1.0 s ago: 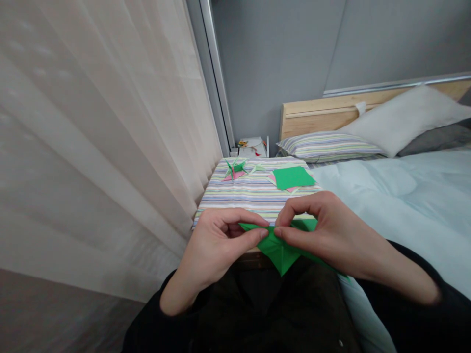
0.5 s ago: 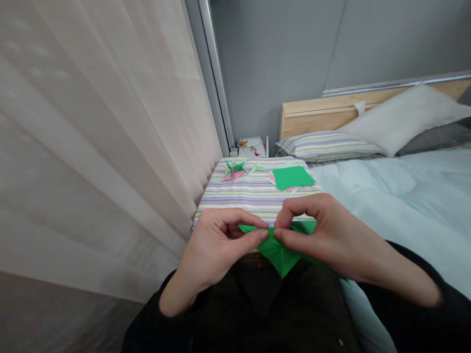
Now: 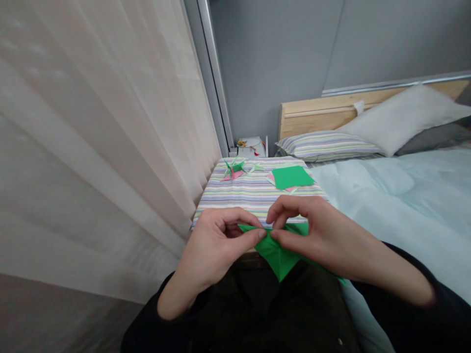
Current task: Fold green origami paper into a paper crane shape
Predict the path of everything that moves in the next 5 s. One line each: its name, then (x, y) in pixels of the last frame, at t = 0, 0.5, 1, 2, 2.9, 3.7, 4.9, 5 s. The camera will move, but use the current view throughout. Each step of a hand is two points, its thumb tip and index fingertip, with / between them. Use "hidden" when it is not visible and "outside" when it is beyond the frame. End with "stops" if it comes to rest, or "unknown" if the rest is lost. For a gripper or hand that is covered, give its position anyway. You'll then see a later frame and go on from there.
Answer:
creased green origami paper: (282, 254) (283, 253) (276, 250) (263, 257) (270, 218) (268, 267) (251, 205) (251, 205)
left hand: (268, 234)/(263, 234) (259, 219)/(253, 233) (270, 224)/(260, 232) (267, 224)/(255, 237) (251, 216)/(258, 214) (264, 220)/(255, 220) (277, 212)/(274, 199) (275, 207)/(270, 197)
right hand: (278, 233)/(271, 233) (275, 231)/(275, 241) (271, 223)/(273, 235) (263, 240)/(264, 245) (261, 224)/(263, 219) (262, 240)/(261, 233) (282, 200)/(293, 200) (280, 203)/(283, 205)

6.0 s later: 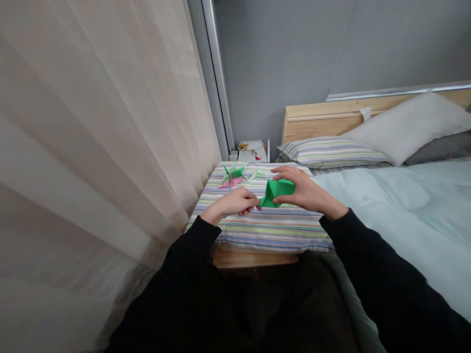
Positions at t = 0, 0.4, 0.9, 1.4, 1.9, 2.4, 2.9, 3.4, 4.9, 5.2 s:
creased green origami paper: (274, 192) (264, 181) (265, 180) (259, 184) (264, 193) (263, 194) (261, 193) (261, 192) (259, 199) (262, 211)
left hand: (263, 203)/(255, 213) (252, 177)/(247, 186) (256, 184)/(256, 174) (253, 185)/(250, 181) (258, 191)/(256, 186) (258, 190)/(257, 186) (258, 188)/(257, 182) (257, 185)/(258, 182) (255, 180)/(257, 185) (260, 189)/(263, 194)
right hand: (275, 200)/(272, 181) (267, 182)/(275, 186) (273, 175)/(278, 180) (275, 177)/(280, 181) (268, 185)/(267, 173) (268, 183)/(269, 187) (267, 183)/(267, 187) (264, 185)/(264, 190) (264, 191)/(257, 187) (268, 180)/(270, 189)

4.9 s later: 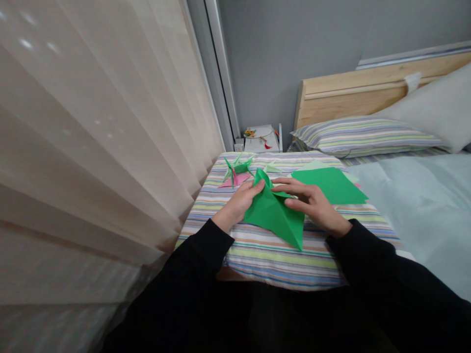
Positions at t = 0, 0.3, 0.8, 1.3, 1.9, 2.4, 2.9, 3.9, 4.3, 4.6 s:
creased green origami paper: (274, 211) (280, 229) (283, 242) (283, 216) (274, 217) (274, 214) (282, 221) (280, 161) (263, 156) (269, 147)
left hand: (267, 180)/(271, 186) (276, 197)/(281, 202) (282, 198)/(279, 213) (289, 192)/(286, 194) (287, 195)/(290, 199) (285, 193)/(283, 201) (293, 193)/(274, 196) (259, 165)/(260, 164) (297, 173)/(299, 171) (292, 167)/(294, 169)
right hand: (284, 201)/(271, 193) (289, 182)/(291, 195) (279, 197)/(287, 201) (298, 179)/(305, 186) (288, 183)/(294, 182) (289, 182)/(293, 185) (300, 176)/(304, 180) (313, 166)/(317, 169) (296, 180)/(296, 178) (293, 177)/(295, 180)

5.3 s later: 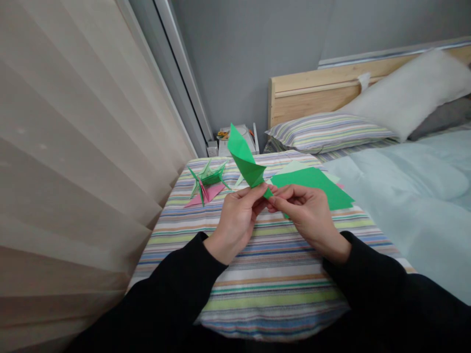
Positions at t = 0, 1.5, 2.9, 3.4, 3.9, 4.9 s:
creased green origami paper: (246, 162) (240, 166) (243, 170) (242, 165) (221, 193) (217, 197)
left hand: (271, 184)/(271, 189) (270, 183)/(276, 187) (272, 180)/(270, 187) (263, 182)/(265, 182) (279, 185)/(273, 184) (270, 183)/(266, 180)
right hand: (266, 199)/(274, 206) (267, 193)/(272, 201) (263, 198)/(265, 207) (260, 200)/(266, 213) (272, 192)/(275, 201) (278, 187)/(282, 193)

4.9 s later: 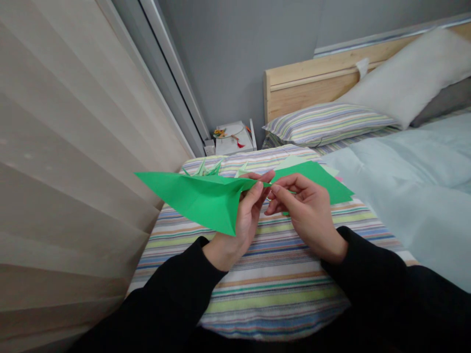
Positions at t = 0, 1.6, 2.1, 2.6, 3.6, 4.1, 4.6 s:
creased green origami paper: (208, 199) (213, 193) (210, 189) (213, 193) (213, 180) (213, 176) (210, 179)
right hand: (271, 185)/(276, 191) (271, 189)/(278, 192) (277, 182)/(285, 187) (272, 196)/(278, 196) (271, 189)/(278, 194) (268, 194)/(276, 195) (270, 191)/(277, 194)

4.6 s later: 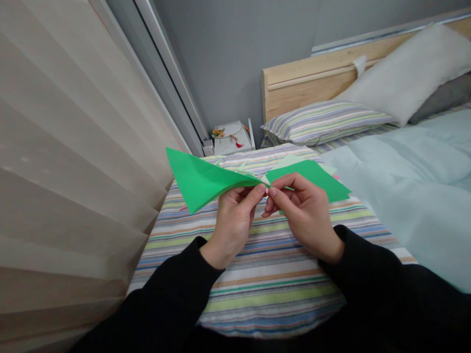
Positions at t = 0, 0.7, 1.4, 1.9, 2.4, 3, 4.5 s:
creased green origami paper: (206, 180) (269, 171) (295, 206) (293, 206) (294, 204) (295, 207) (293, 232)
left hand: (268, 184)/(266, 191) (264, 200)/(250, 212) (267, 197)/(268, 198) (259, 194)/(258, 195) (264, 194)/(261, 198) (263, 193)/(260, 194) (264, 197)/(256, 200)
right hand: (267, 191)/(273, 194) (264, 198)/(262, 201) (272, 201)/(275, 206) (271, 202)/(275, 209) (271, 200)/(279, 203) (271, 200)/(279, 207) (267, 201)/(271, 209)

